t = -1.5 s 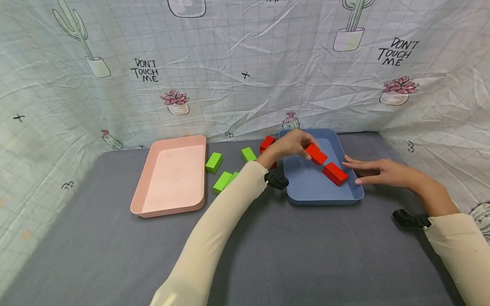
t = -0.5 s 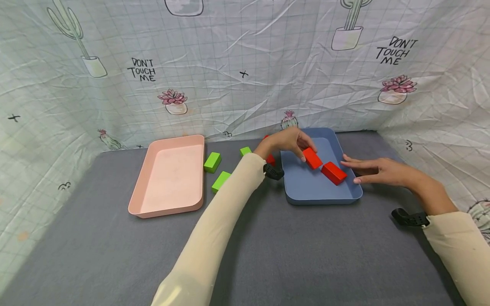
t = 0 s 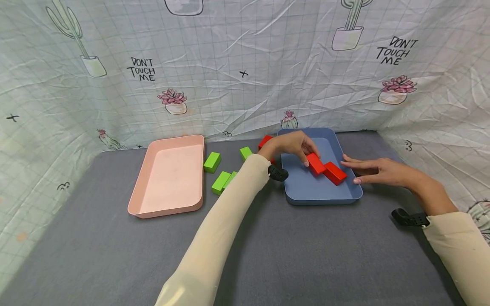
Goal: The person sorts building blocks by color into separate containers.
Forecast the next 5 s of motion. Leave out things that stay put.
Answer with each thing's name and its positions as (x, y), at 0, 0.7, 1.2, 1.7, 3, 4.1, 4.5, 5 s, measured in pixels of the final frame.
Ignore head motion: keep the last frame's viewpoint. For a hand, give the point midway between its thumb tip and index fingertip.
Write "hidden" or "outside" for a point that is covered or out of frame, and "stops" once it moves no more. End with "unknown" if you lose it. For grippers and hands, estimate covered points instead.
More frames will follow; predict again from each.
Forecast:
left hand: (313, 162) (312, 162) (305, 159) (289, 163) (263, 153) (265, 158) stops

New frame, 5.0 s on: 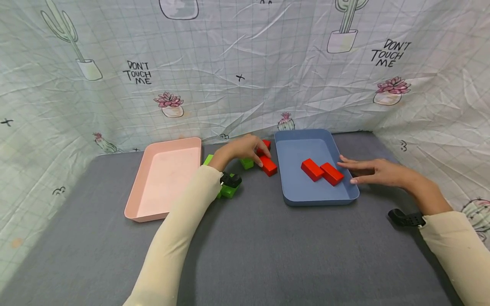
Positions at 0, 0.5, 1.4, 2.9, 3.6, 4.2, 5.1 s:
red rectangular block: (268, 165) (269, 166) (269, 157) (280, 164) (287, 166) (289, 167) (298, 167)
left hand: (264, 163) (266, 165) (268, 159) (280, 167) (287, 169) (290, 170) (299, 169)

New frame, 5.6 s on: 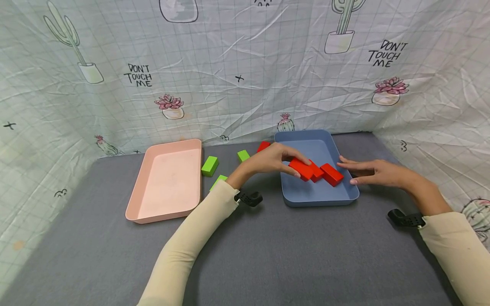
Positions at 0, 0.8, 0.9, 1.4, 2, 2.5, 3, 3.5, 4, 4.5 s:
red rectangular block: (301, 169) (304, 172) (305, 173) (313, 172) (318, 172) (322, 174) (324, 177) (325, 179) (324, 185) (326, 187)
left hand: (303, 171) (306, 173) (307, 173) (312, 173) (316, 173) (320, 173) (320, 175) (322, 177) (322, 182) (324, 184)

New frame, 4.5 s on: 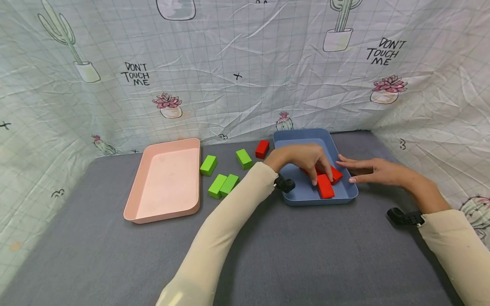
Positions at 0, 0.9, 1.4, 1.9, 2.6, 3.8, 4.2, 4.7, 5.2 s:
left hand: (323, 183) (323, 181) (322, 167) (294, 142) (265, 137) (262, 149) stops

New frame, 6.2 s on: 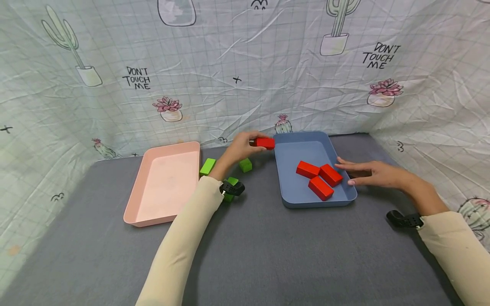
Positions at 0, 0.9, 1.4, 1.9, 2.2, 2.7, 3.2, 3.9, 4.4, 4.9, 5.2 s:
red rectangular block: (265, 143) (274, 149) (279, 156) (281, 159) (281, 160) (286, 163) (287, 165) (291, 165) (293, 166) (298, 169) (299, 171)
left hand: (265, 144) (274, 150) (279, 158) (280, 161) (282, 163) (286, 165) (287, 166) (291, 168) (294, 169) (298, 171) (298, 173)

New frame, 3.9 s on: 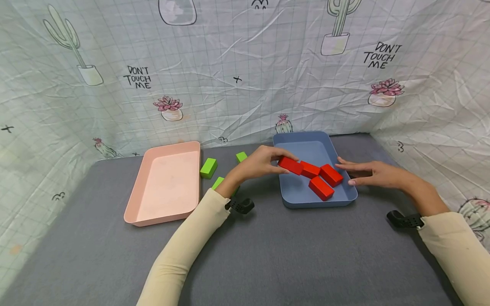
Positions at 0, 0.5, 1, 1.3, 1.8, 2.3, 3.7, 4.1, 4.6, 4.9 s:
red rectangular block: (291, 165) (294, 166) (298, 168) (300, 171) (301, 174) stops
left hand: (292, 168) (294, 169) (298, 170) (299, 173) (299, 176) stops

